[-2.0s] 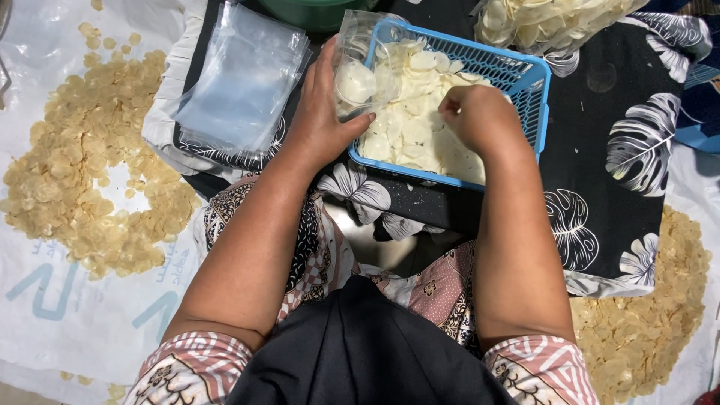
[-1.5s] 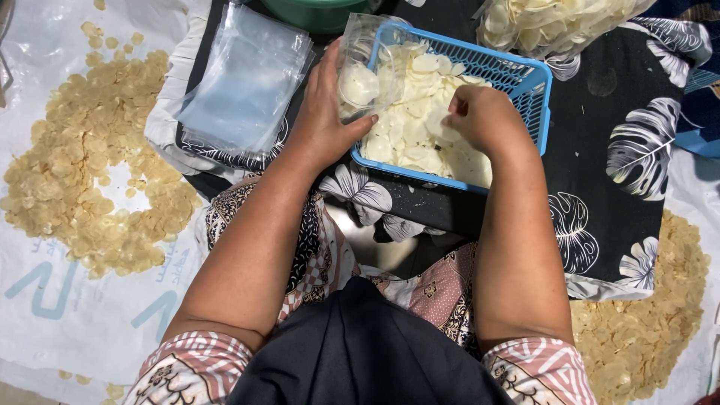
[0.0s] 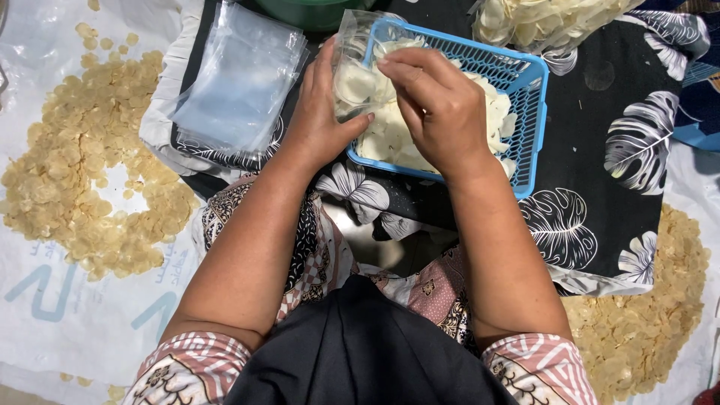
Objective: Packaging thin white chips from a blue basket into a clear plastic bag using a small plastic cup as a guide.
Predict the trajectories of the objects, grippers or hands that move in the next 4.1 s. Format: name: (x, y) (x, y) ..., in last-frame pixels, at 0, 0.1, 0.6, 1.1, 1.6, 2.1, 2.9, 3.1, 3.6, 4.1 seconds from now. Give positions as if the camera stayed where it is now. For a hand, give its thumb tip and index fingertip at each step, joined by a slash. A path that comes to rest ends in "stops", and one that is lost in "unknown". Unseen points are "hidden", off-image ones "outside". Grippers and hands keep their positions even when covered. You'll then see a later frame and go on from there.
clear plastic bag of chips: (362, 68) (363, 68) (366, 68) (366, 69) (364, 67) (359, 67) (356, 59) (356, 60) (351, 64) (335, 78)
thin white chip: hidden hidden hidden hidden (424, 54) (396, 71) (365, 37) (346, 33) hidden hidden
left hand: (366, 120)/(330, 40) (367, 121)/(327, 40) (366, 122)/(331, 40) (367, 123)/(333, 41) (366, 121)/(332, 39) (368, 120)/(329, 39) (367, 110)/(320, 39) (365, 110)/(320, 41) (375, 114)/(323, 45) (369, 132)/(309, 27)
right hand: (397, 78)/(381, 65) (406, 72)/(393, 60) (429, 136)/(422, 114) (435, 118)/(437, 113) (441, 48)/(442, 53) (406, 70)/(412, 48) (383, 22)/(378, 23) (360, 13)/(354, 11) (328, 106)/(317, 59) (348, 92)/(338, 100)

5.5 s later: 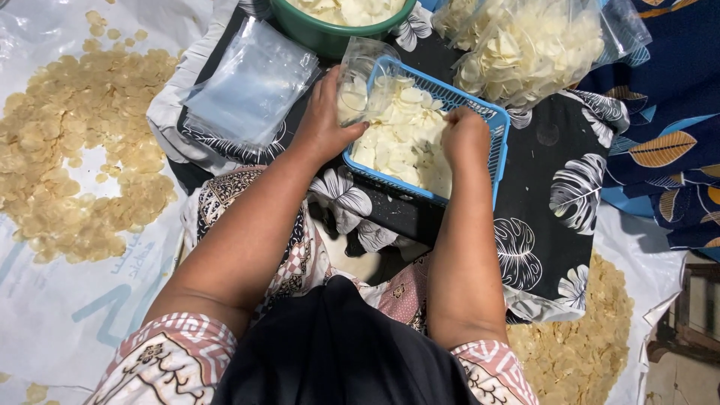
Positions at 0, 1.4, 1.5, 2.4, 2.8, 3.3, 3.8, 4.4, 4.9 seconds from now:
thin white chip: hidden hidden hidden hidden hidden (425, 55) (359, 90) hidden hidden
right hand: (453, 128)/(446, 123) (430, 132)/(428, 135) (434, 107)/(433, 106) (419, 145)/(408, 135) (418, 132)/(414, 133) (436, 70)/(446, 61) (420, 105)/(416, 104) (387, 144)/(388, 124) (400, 121)/(400, 110)

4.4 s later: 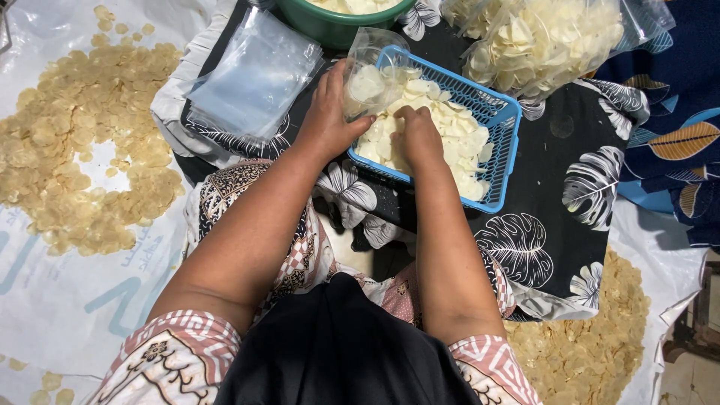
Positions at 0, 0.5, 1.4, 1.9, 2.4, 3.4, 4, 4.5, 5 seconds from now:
clear plastic bag of chips: (374, 77) (373, 77) (374, 76) (374, 76) (374, 76) (374, 77) (374, 77) (372, 76) (359, 65)
left hand: (368, 122)/(344, 61) (369, 121)/(344, 61) (369, 121)/(344, 61) (370, 122)/(345, 61) (369, 121)/(343, 62) (367, 122)/(345, 62) (368, 121)/(343, 61) (367, 117)/(341, 59) (361, 108)/(333, 53)
right hand: (397, 139)/(397, 118) (410, 115)/(410, 104) (410, 111)/(405, 102) (400, 126)/(400, 123) (455, 64)/(458, 57) (380, 143)/(377, 122) (440, 83)/(435, 83) (435, 68)/(434, 52) (468, 65)/(464, 54)

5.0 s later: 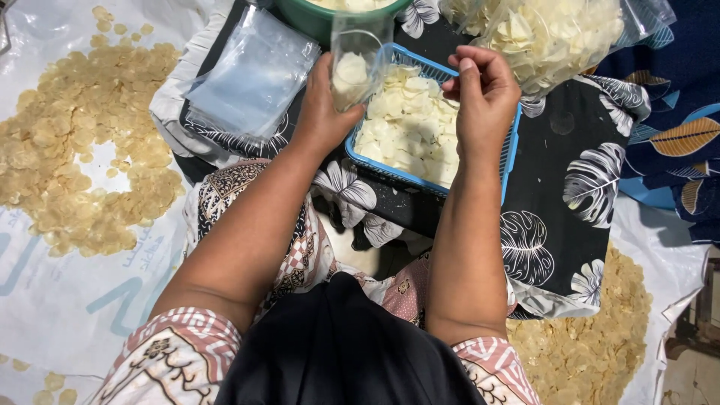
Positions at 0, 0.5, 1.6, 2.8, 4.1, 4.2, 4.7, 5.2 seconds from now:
clear plastic bag of chips: (357, 64) (361, 70) (369, 72) stops
left hand: (360, 107)/(331, 52) (360, 117)/(333, 61) (362, 120)/(341, 63) stops
right hand: (465, 62)/(462, 51) (403, 146)/(396, 132) (453, 60)/(459, 63) (409, 127)/(407, 118) (418, 107)/(414, 107) (406, 127)/(401, 122) (393, 132)/(393, 134) (444, 58)/(447, 56)

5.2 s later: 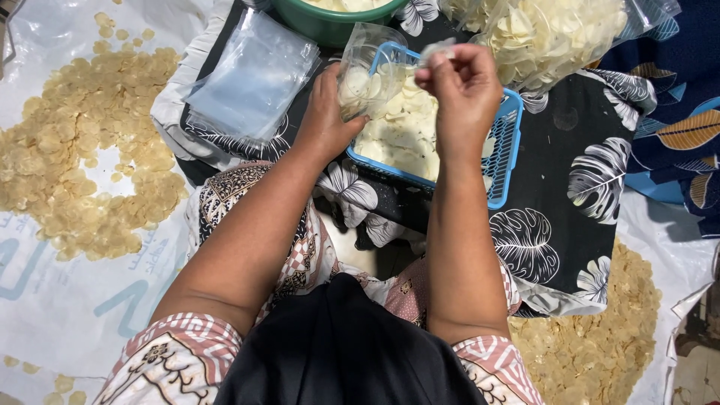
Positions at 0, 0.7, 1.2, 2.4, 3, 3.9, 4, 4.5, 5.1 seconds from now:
clear plastic bag of chips: (368, 74) (368, 74) (370, 76) (365, 71) (366, 75) (366, 75) (366, 74) (369, 78) (344, 110)
left hand: (361, 121)/(340, 66) (359, 121)/(337, 65) (360, 122)/(337, 66) (359, 117)/(337, 64) (361, 121)/(337, 67) (359, 122)/(335, 67) (359, 121)/(336, 67) (361, 123)/(339, 67) (350, 124)/(341, 50)
right hand: (440, 57)/(443, 55) (401, 121)/(402, 102) (399, 128)/(401, 104) (418, 106)/(416, 93) (391, 132)/(392, 132) (432, 90)/(426, 84) (445, 74)/(442, 68) (427, 61)/(428, 40) (380, 114)/(386, 108)

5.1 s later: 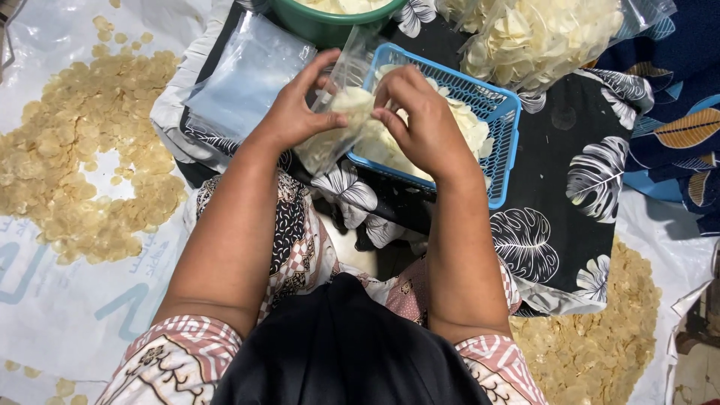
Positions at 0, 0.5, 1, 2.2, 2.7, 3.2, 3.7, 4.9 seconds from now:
clear plastic bag of chips: (341, 110) (330, 108) (333, 107) (355, 67) (373, 77) (375, 87) (353, 70) (382, 95)
left hand: (347, 125)/(337, 50) (346, 107)/(337, 82) (340, 113)/(341, 71) (374, 85)/(342, 29) (377, 112)/(359, 50) (373, 125)/(363, 56) (371, 89)/(331, 41) (382, 127)/(372, 64)
right hand: (376, 114)/(382, 108) (373, 103)/(378, 100) (386, 104)/(381, 106) (470, 148)/(461, 131) (455, 92)/(456, 88) (423, 72)/(414, 58) (446, 151)/(444, 141) (429, 77)/(426, 71)

